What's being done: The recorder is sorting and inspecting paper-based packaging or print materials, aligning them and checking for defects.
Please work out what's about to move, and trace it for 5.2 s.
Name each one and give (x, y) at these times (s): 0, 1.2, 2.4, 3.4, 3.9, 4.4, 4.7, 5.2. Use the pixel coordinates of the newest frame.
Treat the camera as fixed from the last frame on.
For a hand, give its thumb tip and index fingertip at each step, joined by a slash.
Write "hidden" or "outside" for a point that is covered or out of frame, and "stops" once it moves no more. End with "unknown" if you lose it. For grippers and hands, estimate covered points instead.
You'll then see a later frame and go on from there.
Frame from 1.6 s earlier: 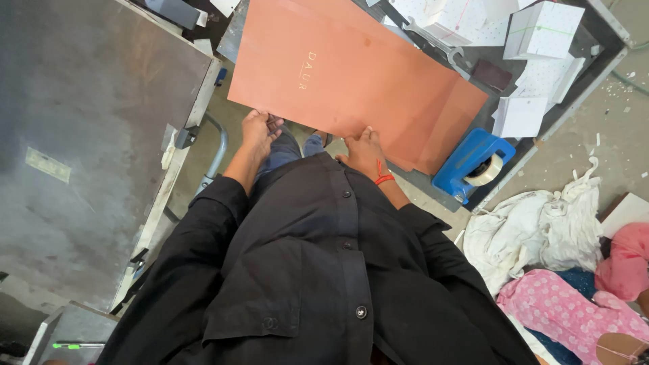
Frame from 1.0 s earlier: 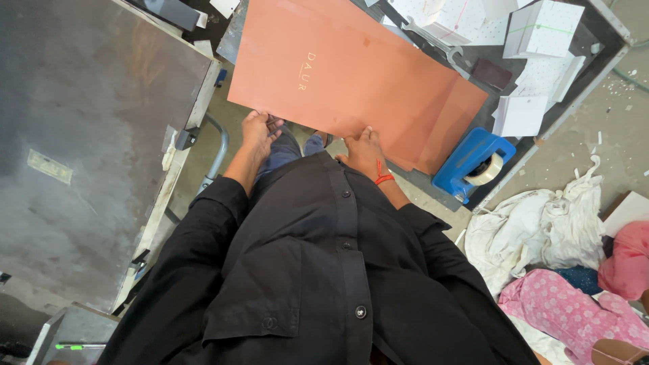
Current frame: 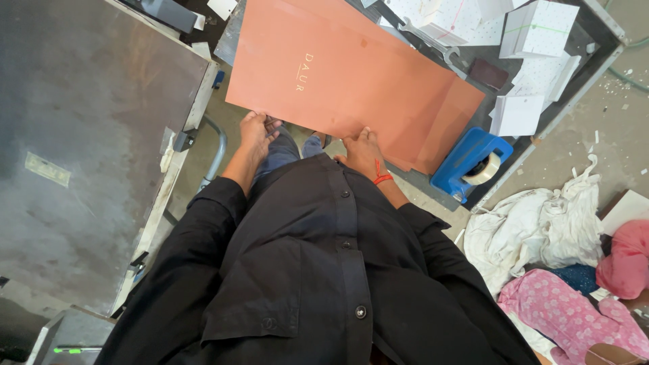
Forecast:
orange sheet with gold DAUR logo: (338, 83) (339, 82) (340, 80) (163, 53) (142, 72) (276, 41) (329, 96) (347, 108)
stack of orange printed sheets: (458, 114) (458, 114) (458, 114) (392, 80) (394, 78) (428, 102) (407, 50) (407, 50)
left hand: (263, 112)/(269, 113) (264, 111)/(270, 113) (269, 103)/(271, 109) (141, 127)/(146, 121) (126, 143)/(135, 129) (251, 99)/(254, 94) (269, 120)/(270, 118) (277, 120)/(278, 121)
right hand: (336, 160)/(346, 139) (336, 159)/(346, 138) (337, 158)/(347, 138) (444, 82)/(455, 62) (425, 103)/(448, 82) (489, 93)/(492, 87) (476, 87)/(494, 82) (486, 80)/(501, 77)

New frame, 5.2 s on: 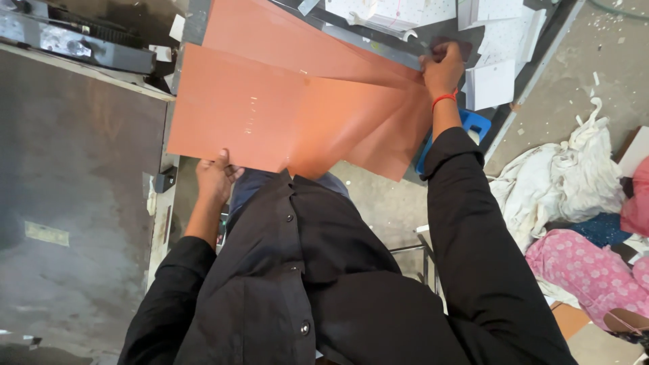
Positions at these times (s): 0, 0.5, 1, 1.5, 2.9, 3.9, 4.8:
orange sheet with gold DAUR logo: (289, 120) (291, 120) (284, 123) (284, 122) (287, 119) (228, 112) (228, 112)
translucent white DAUR sheet: hidden hidden hidden (403, 60) (407, 66) (292, 108) (304, 111)
left hand: (223, 149)/(225, 149) (229, 149)/(231, 152) (228, 151)/(230, 152) (227, 153)/(227, 155) (232, 147)/(231, 148) (212, 134)/(230, 130) (289, 118)/(299, 121)
right hand: (422, 57)/(435, 50) (410, 53)/(415, 52) (410, 47)/(410, 46) (436, 51)/(430, 48) (428, 67)/(437, 72) (364, 99)/(358, 92) (282, 139)/(290, 97)

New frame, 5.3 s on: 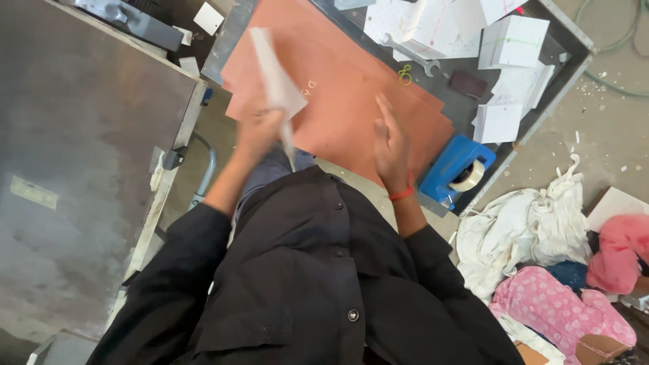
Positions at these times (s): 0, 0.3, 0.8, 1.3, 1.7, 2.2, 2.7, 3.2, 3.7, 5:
translucent white DAUR sheet: (278, 86) (351, 105) (304, 104) (307, 88) (331, 60) (353, 87) (357, 24) outside outside (362, 40)
left hand: (280, 111)/(284, 101) (335, 121)/(347, 116) (280, 109)/(303, 105) (287, 97)/(290, 101) (334, 134)/(336, 121) (327, 106)/(326, 93) (321, 54)/(330, 41) (286, 20)/(294, 14) (362, 88)/(360, 13) (340, 53)/(371, 37)
right hand: (378, 119)/(378, 98) (387, 99)/(393, 71) (365, 127)/(357, 118) (349, 113)/(367, 104) (360, 124)/(349, 130) (371, 130)/(363, 123) (394, 111)/(392, 102) (407, 66)/(405, 60) (392, 69)/(390, 65) (400, 102)/(423, 76)

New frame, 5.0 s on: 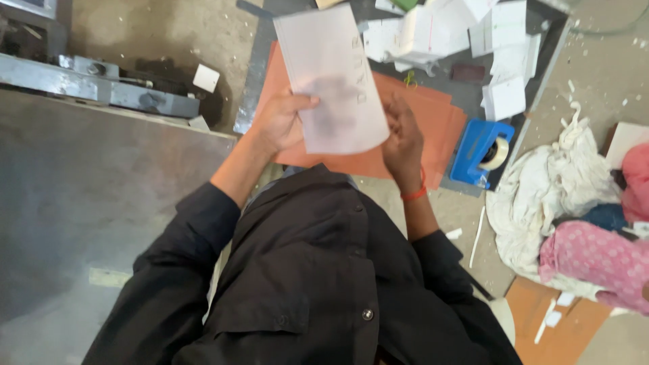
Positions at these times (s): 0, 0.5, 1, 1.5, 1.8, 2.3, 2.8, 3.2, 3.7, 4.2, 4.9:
translucent white DAUR sheet: (331, 81) (349, 105) (336, 126) (336, 125) (336, 124) (332, 120) (332, 119) (318, 145) (329, 137) (342, 112) (324, 120)
left hand: (315, 101)/(337, 79) (305, 112)/(297, 114) (297, 130)/(293, 127) (289, 133)/(286, 114) (295, 138)/(289, 133) (286, 127)/(283, 123) (283, 124)/(281, 121) (292, 108)/(302, 105) (330, 108)/(341, 102) (272, 140)/(266, 132) (279, 141)/(270, 146)
right hand: (381, 121)/(394, 93) (380, 151)/(373, 135) (363, 166)/(357, 157) (362, 165)/(358, 155) (362, 166)/(358, 155) (359, 151)/(364, 134) (366, 148)/(376, 134) (359, 134)/(389, 104) (354, 133)/(358, 136) (371, 131)/(371, 134) (360, 141)/(368, 142)

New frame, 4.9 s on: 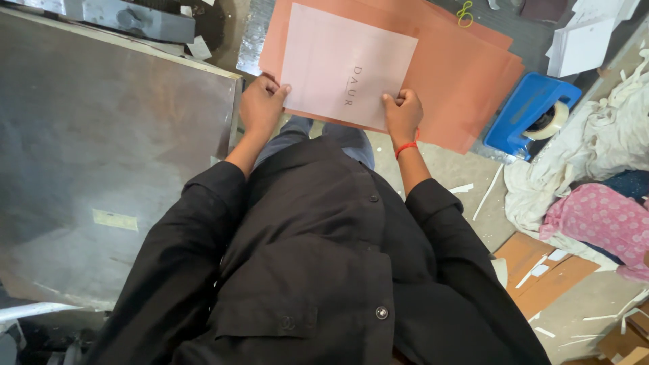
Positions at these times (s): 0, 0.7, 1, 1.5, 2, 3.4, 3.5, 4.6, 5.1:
translucent white DAUR sheet: (347, 66) (339, 67) (342, 66) (347, 63) (363, 52) (354, 48) (350, 44) (345, 62) (346, 69)
left hand: (288, 89)/(276, 94) (282, 91)/(271, 97) (285, 88)/(274, 92) (285, 87)/(276, 86) (267, 91)/(262, 84) (271, 73)/(264, 70) (283, 61)/(275, 32) (297, 50)/(299, 19) (296, 59)/(297, 27)
right hand: (385, 96)/(394, 100) (388, 95)/(391, 99) (388, 96)/(390, 98) (390, 96)/(392, 97) (403, 91)/(402, 92) (404, 75)/(405, 78) (403, 75)/(403, 78) (393, 72)/(407, 47) (389, 77)/(405, 50)

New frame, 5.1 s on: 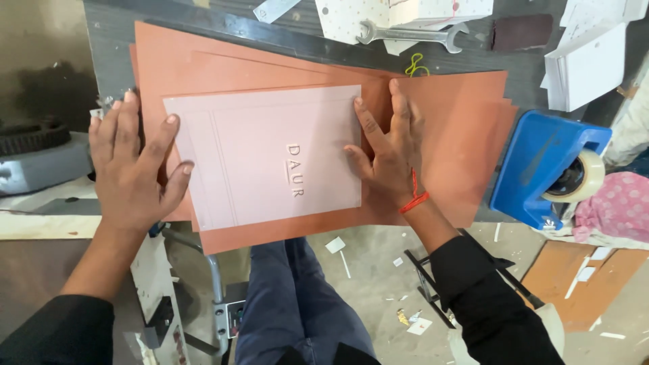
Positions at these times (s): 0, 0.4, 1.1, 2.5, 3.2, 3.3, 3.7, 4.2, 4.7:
translucent white DAUR sheet: (274, 155) (270, 152) (272, 149) (258, 147) (259, 144) stops
left hand: (191, 164)/(173, 120) (190, 160)/(176, 118) (187, 156)/(173, 115) (175, 158)/(159, 114) (175, 160)/(151, 110) (175, 160)/(152, 110) (178, 162)/(154, 110) (188, 162)/(160, 109) (185, 162)/(159, 108)
right hand: (346, 144)/(358, 101) (343, 145)/(356, 100) (341, 144)/(354, 98) (326, 138)/(343, 93) (328, 141)/(347, 98) (326, 140)/(346, 99) (330, 140)/(348, 99) stops

